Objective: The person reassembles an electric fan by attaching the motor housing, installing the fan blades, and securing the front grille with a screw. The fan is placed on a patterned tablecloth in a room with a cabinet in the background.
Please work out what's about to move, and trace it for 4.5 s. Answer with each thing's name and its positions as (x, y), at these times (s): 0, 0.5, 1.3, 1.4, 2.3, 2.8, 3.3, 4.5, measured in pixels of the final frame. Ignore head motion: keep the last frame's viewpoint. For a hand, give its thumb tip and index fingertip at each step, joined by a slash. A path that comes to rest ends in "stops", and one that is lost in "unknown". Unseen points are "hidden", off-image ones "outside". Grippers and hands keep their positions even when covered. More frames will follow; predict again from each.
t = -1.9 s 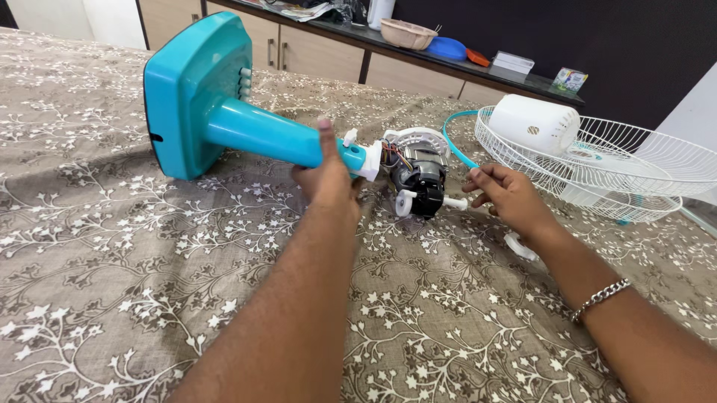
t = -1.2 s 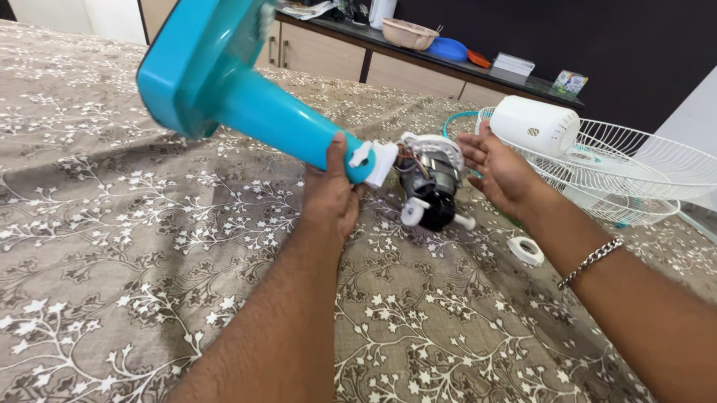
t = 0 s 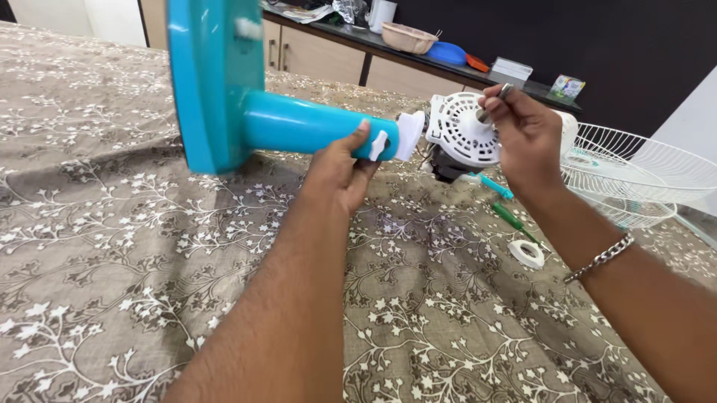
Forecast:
teal fan stand with motor: (305, 127) (280, 121) (277, 123) (273, 123) (274, 125) (280, 130) stops
left hand: (364, 116)/(361, 118) (319, 111)/(332, 125) (319, 107)/(323, 138) (314, 112)/(312, 144) (393, 144)/(358, 139) (424, 167)/(412, 139) (410, 167)/(410, 139) (408, 171)/(407, 143)
right hand: (491, 103)/(482, 97) (477, 144)/(471, 135) (464, 161)/(460, 151) (457, 170)/(455, 161) (455, 194)/(448, 180) (559, 176)/(567, 174) (624, 189)/(660, 199) (704, 191)/(672, 198)

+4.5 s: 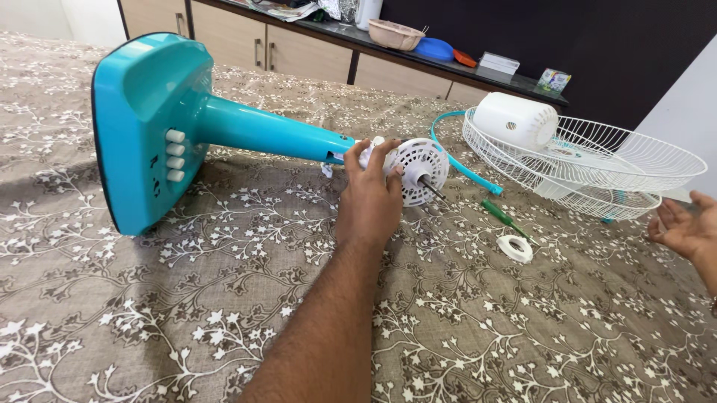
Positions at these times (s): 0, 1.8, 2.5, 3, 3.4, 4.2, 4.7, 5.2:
translucent white fan blade: (588, 184) hidden (690, 159) hidden (566, 121) (566, 109) (549, 99) (573, 165)
white wire fan grille: (580, 153) hidden (569, 157) (550, 157) stops

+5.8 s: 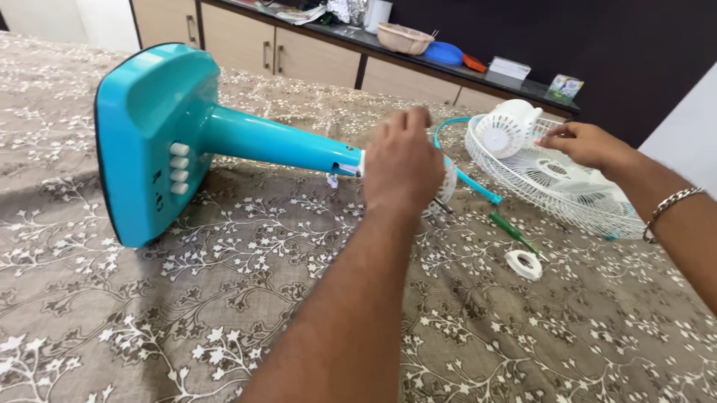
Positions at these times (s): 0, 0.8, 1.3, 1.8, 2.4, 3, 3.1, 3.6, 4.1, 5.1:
teal fan stand with motor: (269, 141) (269, 141) (269, 141) (269, 141) (269, 141) (269, 141) (269, 141) (271, 149) (268, 141) (296, 104)
white cylindrical motor housing: (506, 129) (521, 121) (530, 98) (566, 71) (533, 167) (577, 208) (556, 197) (536, 208) (527, 212) (521, 200)
left hand: (429, 145)/(424, 123) (442, 115)/(429, 104) (437, 124)/(428, 106) (492, 136)/(446, 53) (467, 137)/(478, 115) (536, 193)/(562, 173) (509, 174)/(511, 150) (372, 148)/(343, 187) (359, 141)/(345, 191) (369, 122)/(391, 141)
right hand: (538, 143)/(549, 139) (527, 133)/(563, 115) (525, 121)/(566, 75) (657, 80)/(564, 72) (539, 168)/(498, 184) (591, 161)/(532, 165) (600, 164)/(542, 171) (578, 174)/(545, 190) (567, 178)/(541, 191) (559, 182)/(511, 184)

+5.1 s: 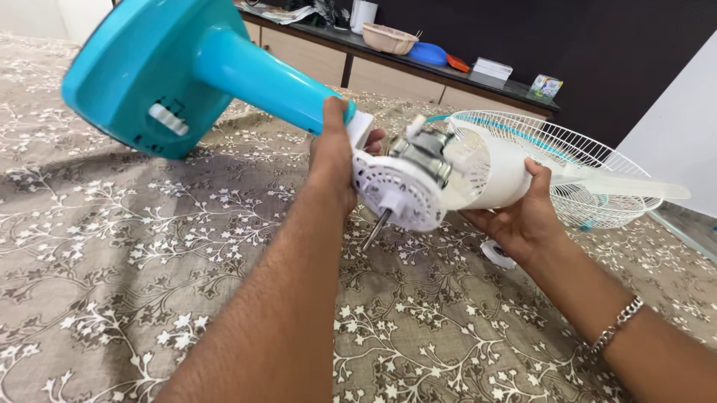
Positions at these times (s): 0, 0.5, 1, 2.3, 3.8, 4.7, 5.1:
teal fan stand with motor: (263, 84) (275, 92) (274, 95) (261, 72) (246, 92) (257, 120) (248, 126)
white cylindrical motor housing: (484, 170) (446, 180) (441, 186) (453, 184) (429, 193) (416, 190) (416, 184)
left hand: (338, 101)/(363, 122) (350, 112)/(381, 146) (342, 106)/(363, 143) (313, 51)/(377, 100) (346, 65)/(334, 93) (397, 191)/(386, 102) (393, 173)/(389, 126)
right hand: (528, 159)/(484, 164) (497, 148)/(458, 153) (489, 152)/(449, 162) (474, 141)/(415, 178) (413, 208)/(450, 147) (414, 190)/(449, 136) (423, 185)/(444, 141)

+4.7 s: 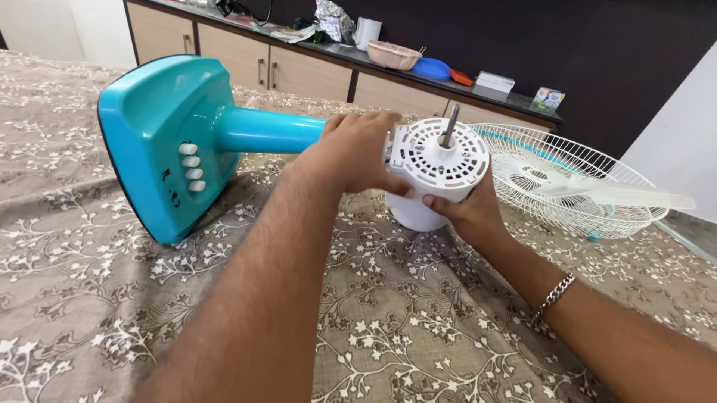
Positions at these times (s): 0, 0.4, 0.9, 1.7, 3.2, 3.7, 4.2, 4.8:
teal fan stand with motor: (274, 132) (265, 138) (268, 144) (266, 147) (262, 161) (262, 156) (248, 162) (247, 164)
left hand: (407, 200)/(397, 114) (404, 182)/(400, 137) (410, 187)/(401, 137) (415, 187)/(402, 140) (451, 213)/(434, 104) (458, 193)/(429, 100) (448, 189)/(419, 141) (458, 182)/(420, 130)
right hand: (424, 199)/(458, 147) (433, 195)/(453, 151) (434, 198)/(468, 141) (437, 201)/(457, 153) (442, 191)/(474, 148) (419, 207)/(453, 154) (415, 206)/(448, 158) (414, 208)/(444, 171)

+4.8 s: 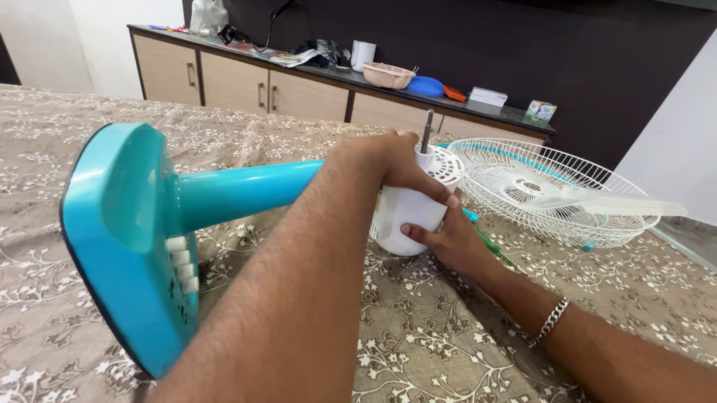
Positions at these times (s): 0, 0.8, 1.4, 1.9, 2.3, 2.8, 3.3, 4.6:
teal fan stand with motor: (241, 190) (221, 199) (223, 196) (231, 191) (238, 176) (241, 165) (252, 133) (247, 145)
white cylindrical motor housing: (410, 215) (397, 217) (395, 219) (400, 223) (412, 215) (409, 214) (414, 209) (416, 210)
left hand: (441, 200)/(406, 151) (430, 199)/(393, 150) (425, 206)/(392, 149) (438, 208)/(399, 142) (408, 158)/(384, 145) (392, 159)/(361, 177) (394, 162)/(346, 153) (384, 142)/(356, 159)
right hand: (404, 226)/(432, 188) (390, 238)/(412, 187) (394, 237)/(439, 152) (397, 234)/(442, 167) (400, 231)/(449, 166) stops

